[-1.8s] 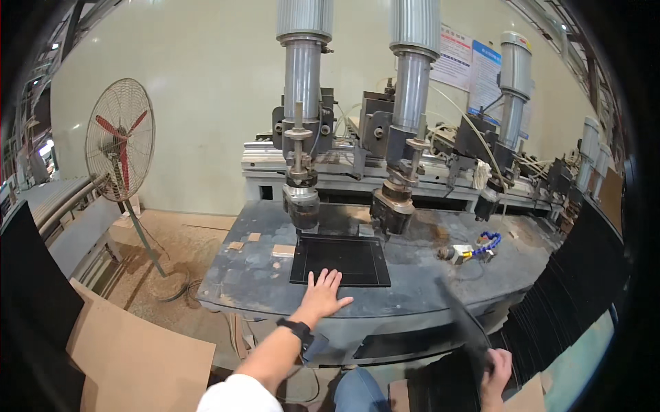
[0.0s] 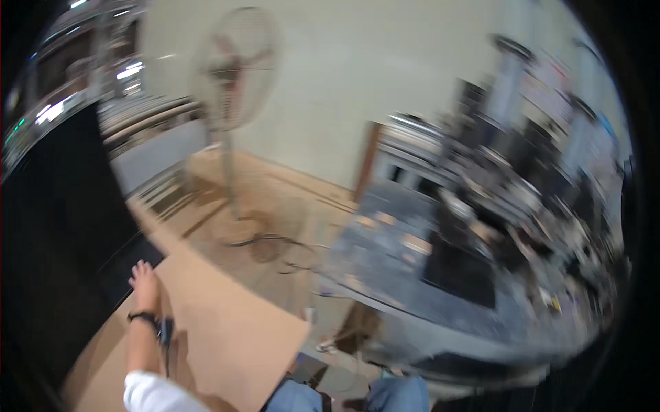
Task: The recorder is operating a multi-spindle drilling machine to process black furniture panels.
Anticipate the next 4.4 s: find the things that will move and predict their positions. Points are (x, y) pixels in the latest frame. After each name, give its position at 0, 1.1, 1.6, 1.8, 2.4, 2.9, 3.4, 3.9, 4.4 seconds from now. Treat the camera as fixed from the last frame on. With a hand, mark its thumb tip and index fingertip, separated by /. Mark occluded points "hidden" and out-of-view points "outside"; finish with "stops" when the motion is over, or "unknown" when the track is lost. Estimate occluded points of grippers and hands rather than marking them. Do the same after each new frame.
black furniture panel: (460, 271) (342, 357) (134, 271) (134, 270) (161, 284) (161, 284) (161, 284) hidden hidden
black furniture panel: hidden (461, 272) (459, 268) (461, 274) (461, 274) (457, 292) (327, 353) (133, 266) (136, 263)
black furniture panel: hidden hidden hidden hidden outside (542, 369) (465, 273) (458, 265) (465, 274)
left hand: (151, 279)/(145, 265) (306, 381)/(323, 369) (147, 283)/(141, 270) (152, 292)/(139, 275) (381, 315)/(397, 292) (449, 335)/(455, 307) (289, 374)/(306, 364) (140, 283)/(134, 268) (148, 285)/(134, 269)
right hand: outside (471, 312)/(479, 293) (494, 307)/(502, 288) unknown

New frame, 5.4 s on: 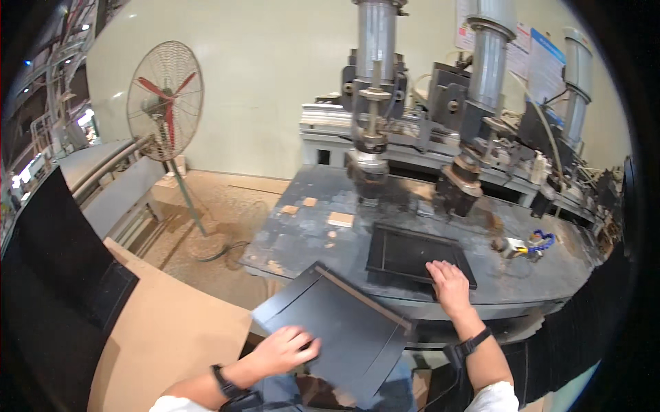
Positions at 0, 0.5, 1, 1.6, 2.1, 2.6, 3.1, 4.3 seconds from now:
black furniture panel: (335, 330) (110, 291) (113, 292) (106, 293) (106, 293) (106, 293) hidden hidden
black furniture panel: (418, 257) (393, 230) (404, 238) (394, 236) (354, 312) (117, 285) (108, 286) (108, 292)
black furniture panel: hidden hidden hidden (509, 353) (416, 261) (406, 231) (414, 239) (307, 337)
left hand: (306, 351)/(318, 344) (114, 307)/(113, 294) (124, 310)/(112, 300) (391, 278)/(386, 251) (321, 336)/(337, 327) (130, 309)/(128, 294) (117, 307)/(108, 306) (268, 354)/(280, 350)
right hand: (435, 283)/(431, 267) (428, 261)/(423, 240) unknown

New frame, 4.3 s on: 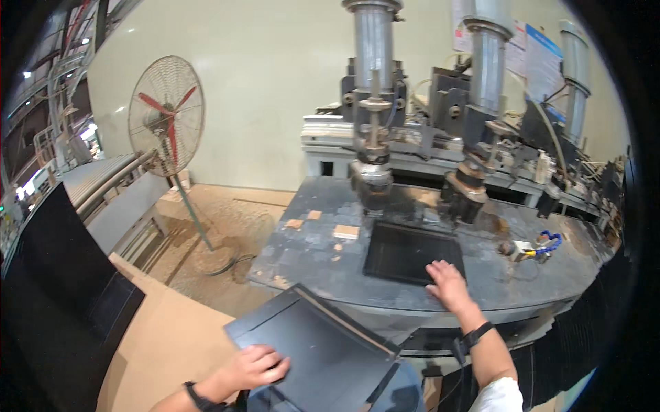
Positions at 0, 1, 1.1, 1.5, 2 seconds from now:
black furniture panel: (315, 350) (109, 294) (113, 300) stops
black furniture panel: (415, 254) (415, 247) (415, 247) (402, 246) (351, 332)
black furniture panel: hidden hidden hidden (533, 359) (426, 269)
left hand: (276, 367)/(288, 364) (128, 320)/(110, 307) (135, 311)/(117, 293) (396, 288)/(393, 258) (319, 354)/(330, 347)

